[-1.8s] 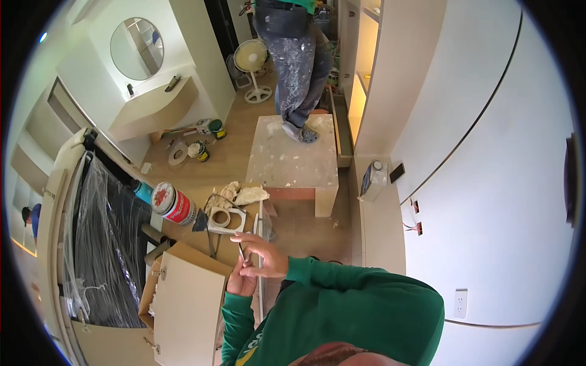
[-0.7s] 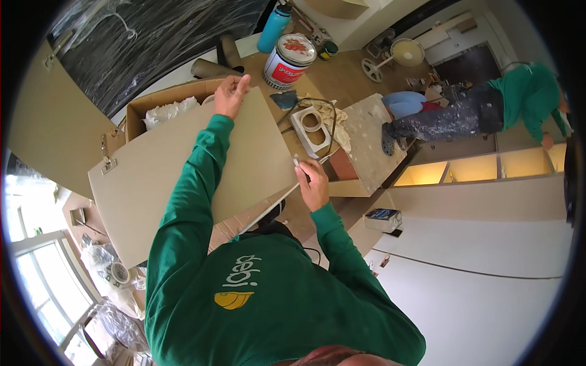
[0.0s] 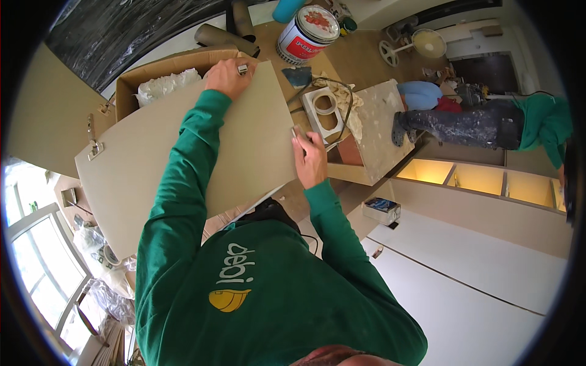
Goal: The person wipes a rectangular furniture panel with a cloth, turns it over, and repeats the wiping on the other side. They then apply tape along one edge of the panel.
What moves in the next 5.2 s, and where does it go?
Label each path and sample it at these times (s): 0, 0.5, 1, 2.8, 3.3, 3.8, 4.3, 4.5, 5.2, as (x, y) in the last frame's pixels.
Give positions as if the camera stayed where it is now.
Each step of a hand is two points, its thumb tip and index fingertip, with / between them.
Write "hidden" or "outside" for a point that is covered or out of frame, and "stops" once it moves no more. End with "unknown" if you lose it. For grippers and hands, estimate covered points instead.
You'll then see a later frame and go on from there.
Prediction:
beige cabinet door panel with hinges: (181, 154) (185, 153) (183, 152) (183, 155) (183, 156) (186, 156) (191, 150) stops
small flat metal scraper blade: (299, 139) (306, 153) (301, 139) (279, 77) (276, 74) (279, 75) (328, 161) (323, 169) (311, 163)
right hand: (295, 141)/(297, 129) (301, 158)/(304, 143) (296, 147)/(297, 132) (275, 83)/(276, 73) (274, 81)/(274, 71) (277, 80)/(278, 76) (328, 159)/(321, 158) (328, 167)/(321, 161) (305, 172)/(307, 151)

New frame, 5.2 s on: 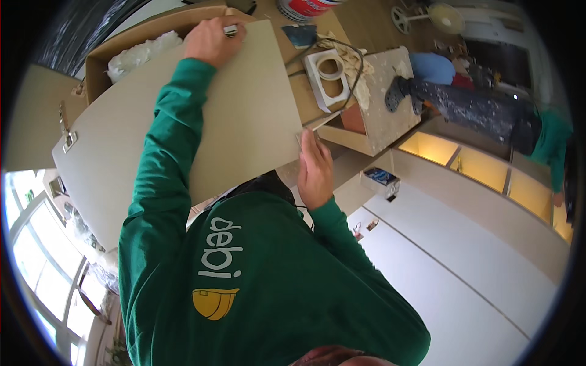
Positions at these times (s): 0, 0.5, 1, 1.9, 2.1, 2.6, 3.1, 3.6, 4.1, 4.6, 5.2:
beige cabinet door panel with hinges: (174, 124) (171, 125) (169, 128) (193, 129) (193, 129) (170, 127) (164, 145) (165, 149) (163, 157) (156, 155) (156, 155)
small flat metal scraper blade: (311, 140) (270, 23) (271, 22) (325, 201) (329, 197) (350, 126) (295, 136) hidden hidden hidden hidden
left hand: (241, 27)/(239, 21) (245, 27)/(242, 23) (246, 30)/(244, 25) (294, 160)/(301, 113) (304, 218)/(314, 192) (194, 60)/(165, 41) (202, 50)/(184, 57) (206, 49)/(190, 63) (204, 55)/(190, 73) stops
right hand: (304, 150)/(307, 126) (278, 43)/(275, 21) (276, 45)/(278, 21) (325, 207)/(325, 194) (331, 201)/(329, 189) (348, 130)/(348, 113) (298, 141)/(299, 124) (274, 77)/(267, 50) (274, 81)/(266, 55) (289, 75)/(270, 56) (281, 76)/(260, 55)

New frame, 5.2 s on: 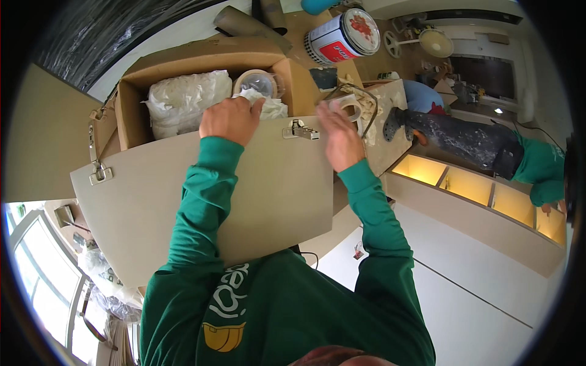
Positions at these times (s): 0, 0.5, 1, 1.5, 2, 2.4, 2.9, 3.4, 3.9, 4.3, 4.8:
beige cabinet door panel with hinges: (206, 199) (206, 198) (206, 197) (206, 198) (205, 198) (209, 196) (218, 216) (213, 199) (201, 198) (206, 196) (206, 182)
small flat metal scraper blade: hidden hidden hidden hidden hidden (347, 161) (252, 186) (202, 166) (157, 147) (129, 135) (92, 202)
left hand: (260, 102)/(239, 115) (261, 102)/(242, 115) (261, 102)/(241, 116) (261, 102)/(242, 112) (261, 102)/(242, 114) (262, 82)/(240, 91) (236, 191)/(245, 160) (270, 130)/(289, 104) (205, 147)/(205, 111) (133, 159)/(130, 130) (85, 221)/(91, 207)
right hand: (326, 131)/(310, 110) (328, 131)/(309, 112) (330, 135)/(317, 112) (328, 132)/(306, 113) (331, 132)/(315, 114) (355, 160)/(357, 143) (271, 188)/(276, 174) (285, 184)/(293, 170) (282, 182)/(290, 164) (282, 179)/(294, 160) (312, 154)/(329, 140)

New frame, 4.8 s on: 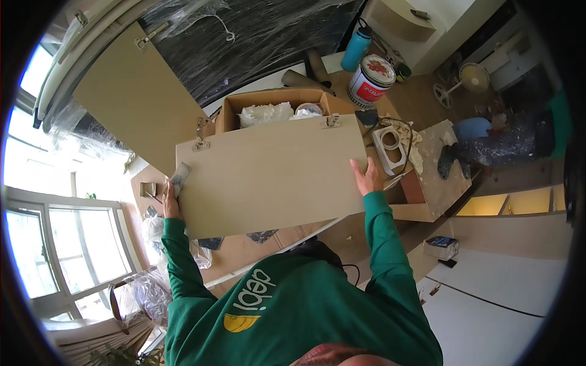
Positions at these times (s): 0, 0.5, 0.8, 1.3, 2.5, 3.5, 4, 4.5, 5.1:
beige cabinet door panel with hinges: (272, 178) (284, 192) (289, 196) (267, 208) (274, 194) (287, 192) (283, 196) (274, 197) (276, 190)
small flat metal scraper blade: (180, 176) (218, 224) (218, 217) (290, 158) (308, 115) (298, 119) (293, 121) (288, 128) (302, 122)
left hand: (170, 183)/(177, 181) (211, 233)/(211, 226) (217, 226)/(215, 221) (231, 180)/(216, 166) (222, 202)/(214, 177) (215, 189)/(211, 189) (202, 182)/(209, 191) stops
right hand: (352, 160)/(370, 157) (349, 129)/(359, 118) (256, 207)/(254, 184) (287, 161)/(282, 152) (315, 137)/(307, 116) (308, 129)/(302, 113) (295, 140)/(281, 125) (292, 142)/(276, 127) (282, 151)/(265, 138)

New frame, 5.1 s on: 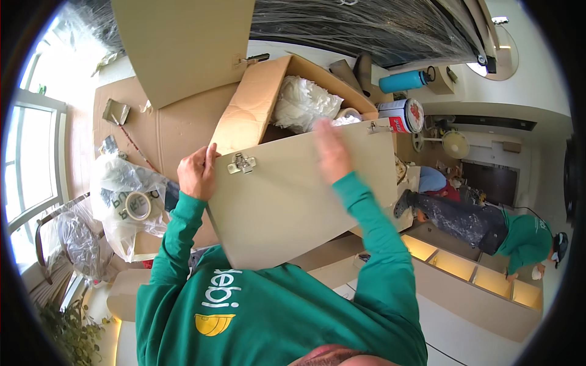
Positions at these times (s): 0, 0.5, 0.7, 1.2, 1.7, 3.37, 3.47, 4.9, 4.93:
beige cabinet door panel with hinges: (304, 190) (312, 175) (314, 167) (316, 164) (319, 165) (299, 184) (300, 187) (306, 189) (305, 189)
small flat metal scraper blade: (350, 129) (360, 130) (377, 125) (287, 152) (307, 135) hidden hidden hidden hidden
left hand: (213, 146)/(214, 157) (205, 150)/(208, 161) (204, 149)/(207, 161) (203, 148)/(206, 162) (205, 146)/(206, 160) (204, 164)/(208, 173) (206, 162)/(210, 170) (221, 168)/(234, 140) (219, 167)/(232, 140)
right hand: (320, 148)/(311, 126) (368, 146)/(363, 118) (377, 147)/(378, 117) (300, 165)/(296, 137) (319, 156)/(315, 128) (317, 154)/(303, 128) (358, 145)/(350, 120) (318, 176)/(333, 161) (317, 176)/(333, 161)

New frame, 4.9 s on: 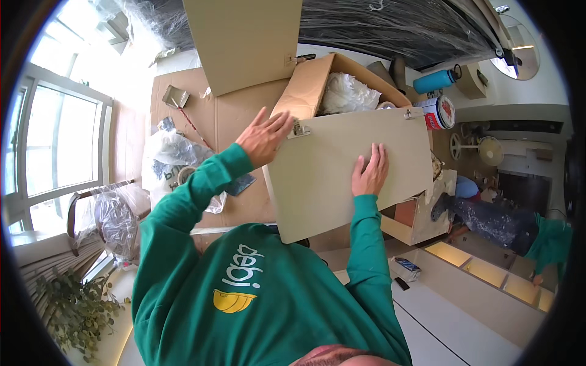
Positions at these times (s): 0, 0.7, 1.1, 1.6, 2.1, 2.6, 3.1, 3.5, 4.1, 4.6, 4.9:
beige cabinet door panel with hinges: (351, 167) (350, 169) (355, 170) (348, 170) (350, 176) (344, 163) (367, 147) (408, 176) (356, 163) (359, 163) (361, 165)
small flat metal scraper blade: hidden hidden hidden (220, 159) (237, 176) (398, 154) (437, 132) (471, 163) (428, 188) (413, 231) (396, 229)
left hand: (275, 143)/(289, 119) (210, 167)/(216, 146) (270, 148)/(285, 124) (217, 166)/(216, 158) (223, 183)/(229, 176) (249, 174)/(245, 163) (231, 138)/(241, 127) (230, 151)/(254, 125) (255, 168)/(258, 160) (256, 210)/(262, 206) (252, 198)/(259, 196)
right hand: (362, 159)/(375, 146) (362, 156)/(380, 144) (361, 157)/(378, 145) (361, 157)/(379, 146) (260, 188)/(258, 169) (408, 158)/(406, 158) (442, 142)/(434, 136) (461, 164)/(460, 166) (430, 195)/(427, 191) (419, 226)/(418, 224) (404, 229)/(404, 217)

